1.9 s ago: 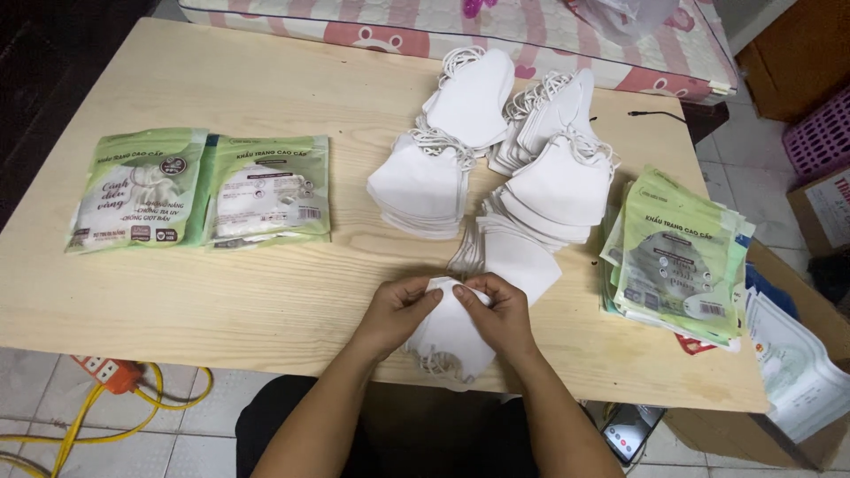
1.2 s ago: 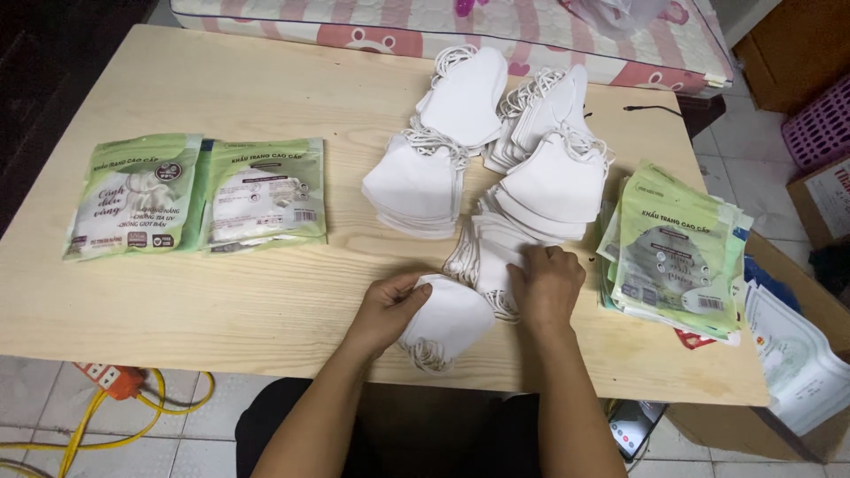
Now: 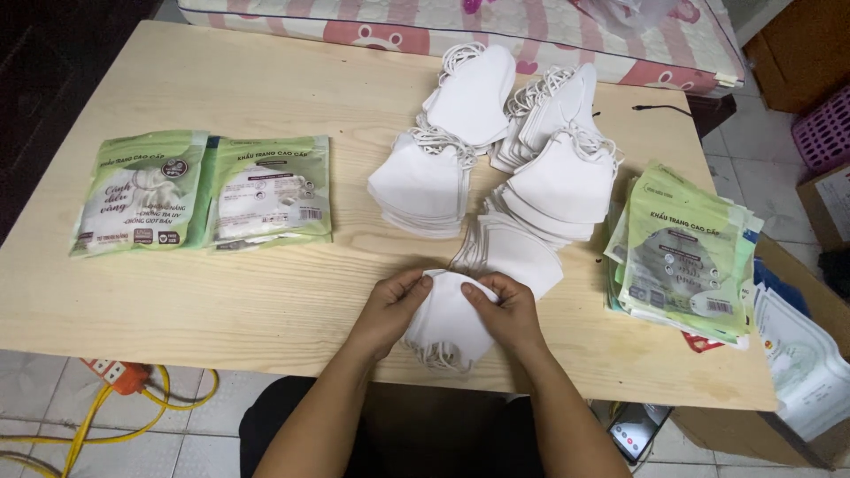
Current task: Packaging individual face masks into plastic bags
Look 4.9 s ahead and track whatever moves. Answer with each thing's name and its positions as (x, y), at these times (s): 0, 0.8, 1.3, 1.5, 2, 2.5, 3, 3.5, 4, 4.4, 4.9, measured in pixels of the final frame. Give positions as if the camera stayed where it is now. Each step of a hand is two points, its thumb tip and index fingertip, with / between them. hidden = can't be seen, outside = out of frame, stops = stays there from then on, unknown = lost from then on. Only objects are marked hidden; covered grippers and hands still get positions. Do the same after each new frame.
stack of white face masks: (448, 320) (453, 320) (446, 312) (432, 313) (450, 317) (454, 318) (451, 316) (450, 316) (440, 314) (449, 319) (453, 318)
white face mask: (522, 263) (516, 261) (522, 270) (477, 308) (457, 311) hidden hidden hidden hidden hidden hidden
white face mask: hidden hidden hidden hidden (518, 259) (518, 259) (515, 259) (513, 258) (504, 306) (458, 315) hidden
right hand: (466, 288)/(472, 290) (534, 276)/(554, 255) (569, 267)/(576, 265) (501, 290)/(507, 285) (481, 293)/(486, 289) (533, 274)/(557, 251) (542, 266)/(561, 256) (525, 268)/(535, 261) (520, 280)/(521, 274) (475, 292)/(478, 289) (495, 272)/(509, 263)

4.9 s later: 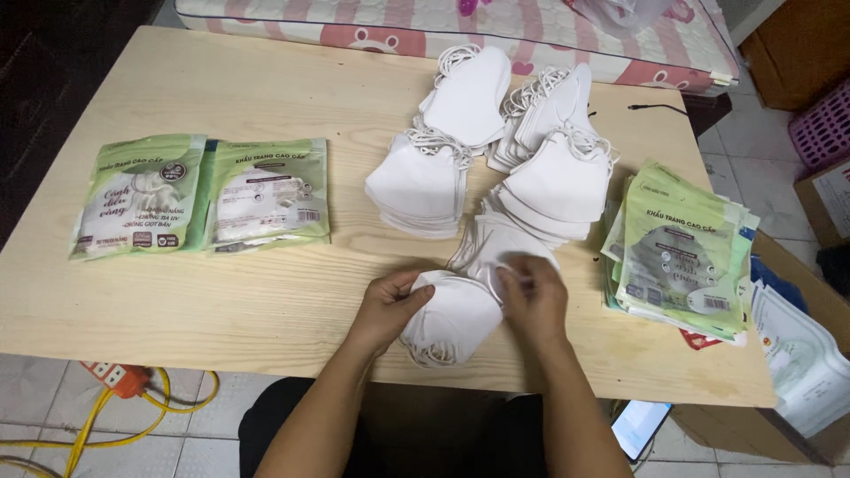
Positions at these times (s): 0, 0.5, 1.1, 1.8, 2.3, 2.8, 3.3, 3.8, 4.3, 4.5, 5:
stack of white face masks: (452, 317) (451, 316) (446, 311) (454, 320) (454, 321) (459, 322) (461, 321) (453, 323) (446, 311) (433, 310) (442, 312)
white face mask: (513, 248) (505, 252) (523, 264) (466, 315) hidden hidden hidden hidden hidden hidden hidden
left hand: (439, 288)/(438, 273) (432, 290)/(431, 272) (427, 286)/(427, 267) (441, 291)/(443, 275) (443, 294)/(444, 280) (439, 293)/(412, 306) (440, 292)/(442, 284) (433, 297)/(433, 280) (425, 294)/(426, 275) (424, 282)/(428, 263) (432, 289)/(422, 250)
right hand: (493, 271)/(507, 262) (509, 275)/(524, 254) (532, 265)/(542, 257) (472, 298)/(474, 301) (471, 295)/(475, 285) (653, 463)/(656, 445) (622, 475)/(642, 439) (673, 435)/(691, 420) (466, 310)/(482, 261) (437, 303)/(443, 266) (452, 301)/(454, 277)

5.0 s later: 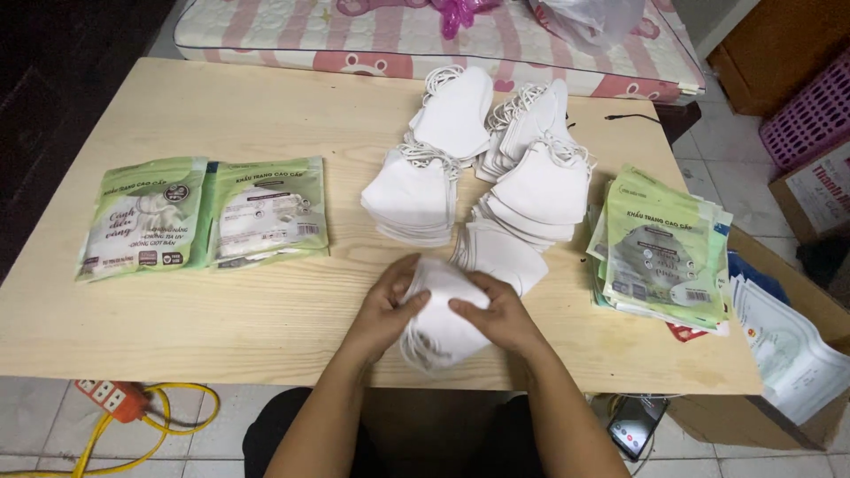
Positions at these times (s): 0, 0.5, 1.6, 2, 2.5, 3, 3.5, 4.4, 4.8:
stack of white face masks: (442, 316) (424, 316) stops
left hand: (432, 294)/(421, 258) (391, 265)/(406, 270) (403, 260)/(424, 265) (404, 262)/(423, 268) stops
right hand: (451, 305)/(452, 282) (425, 325)/(437, 305) (452, 322)/(451, 295) (453, 317)/(447, 297) (462, 306)/(443, 289) (441, 325)/(439, 296) (443, 322)/(455, 278) (446, 319)/(443, 294) (449, 321)/(442, 288)

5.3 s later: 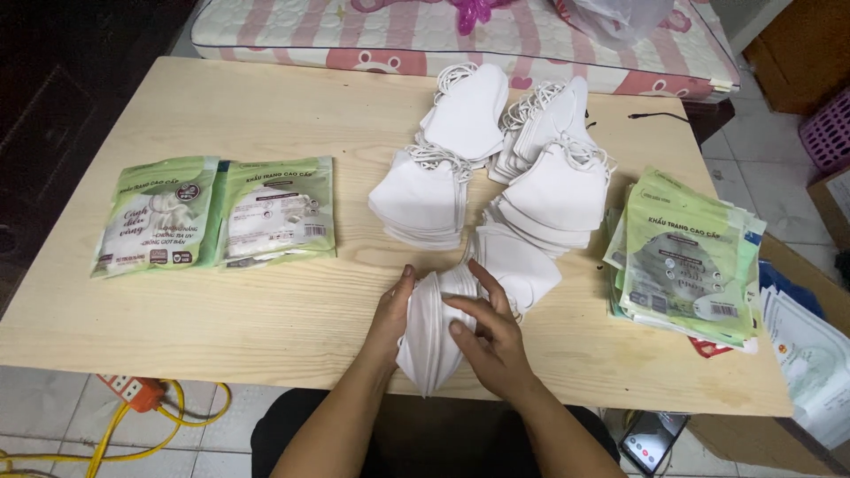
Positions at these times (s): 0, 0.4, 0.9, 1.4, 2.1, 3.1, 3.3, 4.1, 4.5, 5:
stack of white face masks: (434, 328) (435, 329) (435, 330) (438, 332) (433, 314) (418, 302) (417, 314) (299, 261) (296, 260) (437, 312)
green plastic mask bag: (688, 259) (688, 259) (688, 259) (688, 259) (688, 259) (688, 259) (688, 259) (656, 271) (414, 353) (364, 340)
left hand: (409, 266)/(434, 281) (410, 267)/(435, 275) (410, 266)/(436, 279) (415, 268)/(437, 284) (403, 267)/(395, 253) (400, 326)/(404, 284) (401, 333)/(407, 294) (314, 283)/(299, 273) (306, 285)/(286, 277) (406, 345)/(390, 301)
right hand: (453, 326)/(444, 301) (453, 327)/(455, 289) (449, 335)/(449, 297) (449, 330)/(453, 301) (467, 316)/(473, 281) (453, 320)/(455, 286) (460, 322)/(464, 281) (612, 316)/(614, 294) (390, 294)/(384, 272) (504, 281)/(464, 277)

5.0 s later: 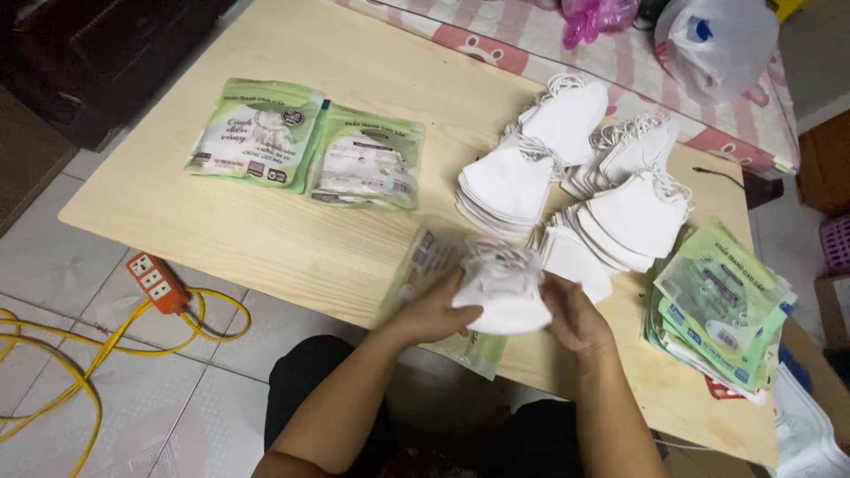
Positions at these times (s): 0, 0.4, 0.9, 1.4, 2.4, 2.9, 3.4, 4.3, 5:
stack of white face masks: (505, 289) (560, 293) (513, 305) (496, 299) (472, 304) (449, 299) (473, 365) (496, 330) (525, 320)
green plastic mask bag: (436, 295) (452, 299) (433, 285) (434, 274) (467, 283) (467, 313) (483, 359) (512, 316) (548, 304)
left hand: (481, 308)/(463, 268) (507, 315)/(487, 280) (486, 317)/(482, 294) (463, 285)/(465, 280) (491, 308)/(490, 292) (518, 356)/(523, 338) (516, 316)/(500, 275) (495, 270)/(497, 261) (491, 291)/(487, 267)
right hand: (575, 278)/(529, 266) (574, 300)/(580, 282) (530, 312)/(532, 286) (518, 315)/(526, 286) (482, 313)/(479, 299) (482, 324)/(477, 321) (501, 327)/(494, 320) (540, 308)/(548, 292) (586, 295)/(595, 281)

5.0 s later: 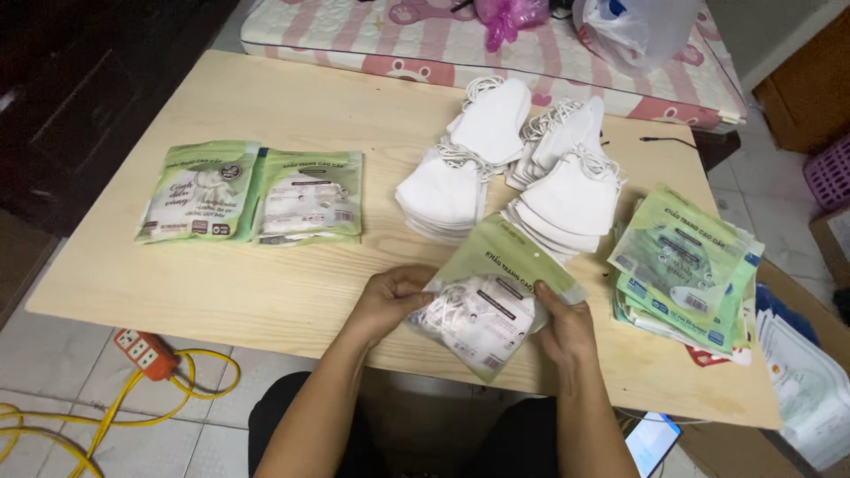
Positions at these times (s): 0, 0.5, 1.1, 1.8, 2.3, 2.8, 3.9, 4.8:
green plastic mask bag: (494, 299) (362, 271) (189, 186) (195, 186) (204, 191) stops
white face mask: (526, 262) (526, 262) (526, 262) (526, 262) (518, 264) (526, 266) (475, 302) (450, 286)
white face mask: hidden hidden hidden hidden hidden hidden (523, 254) (513, 281)
left hand: (437, 297)/(433, 274) (346, 315)/(356, 300) (189, 207)/(202, 178) (227, 232)/(231, 196) (448, 311)/(457, 283) (470, 290)/(480, 278) (458, 276)/(466, 284) (433, 263)/(445, 262)
right hand: (533, 283)/(541, 267) (523, 285)/(516, 266) (542, 283)/(536, 270) (537, 275)/(543, 263) (523, 275)/(534, 253) (543, 280)/(561, 267) (509, 290)/(511, 284) (543, 270)/(548, 267)

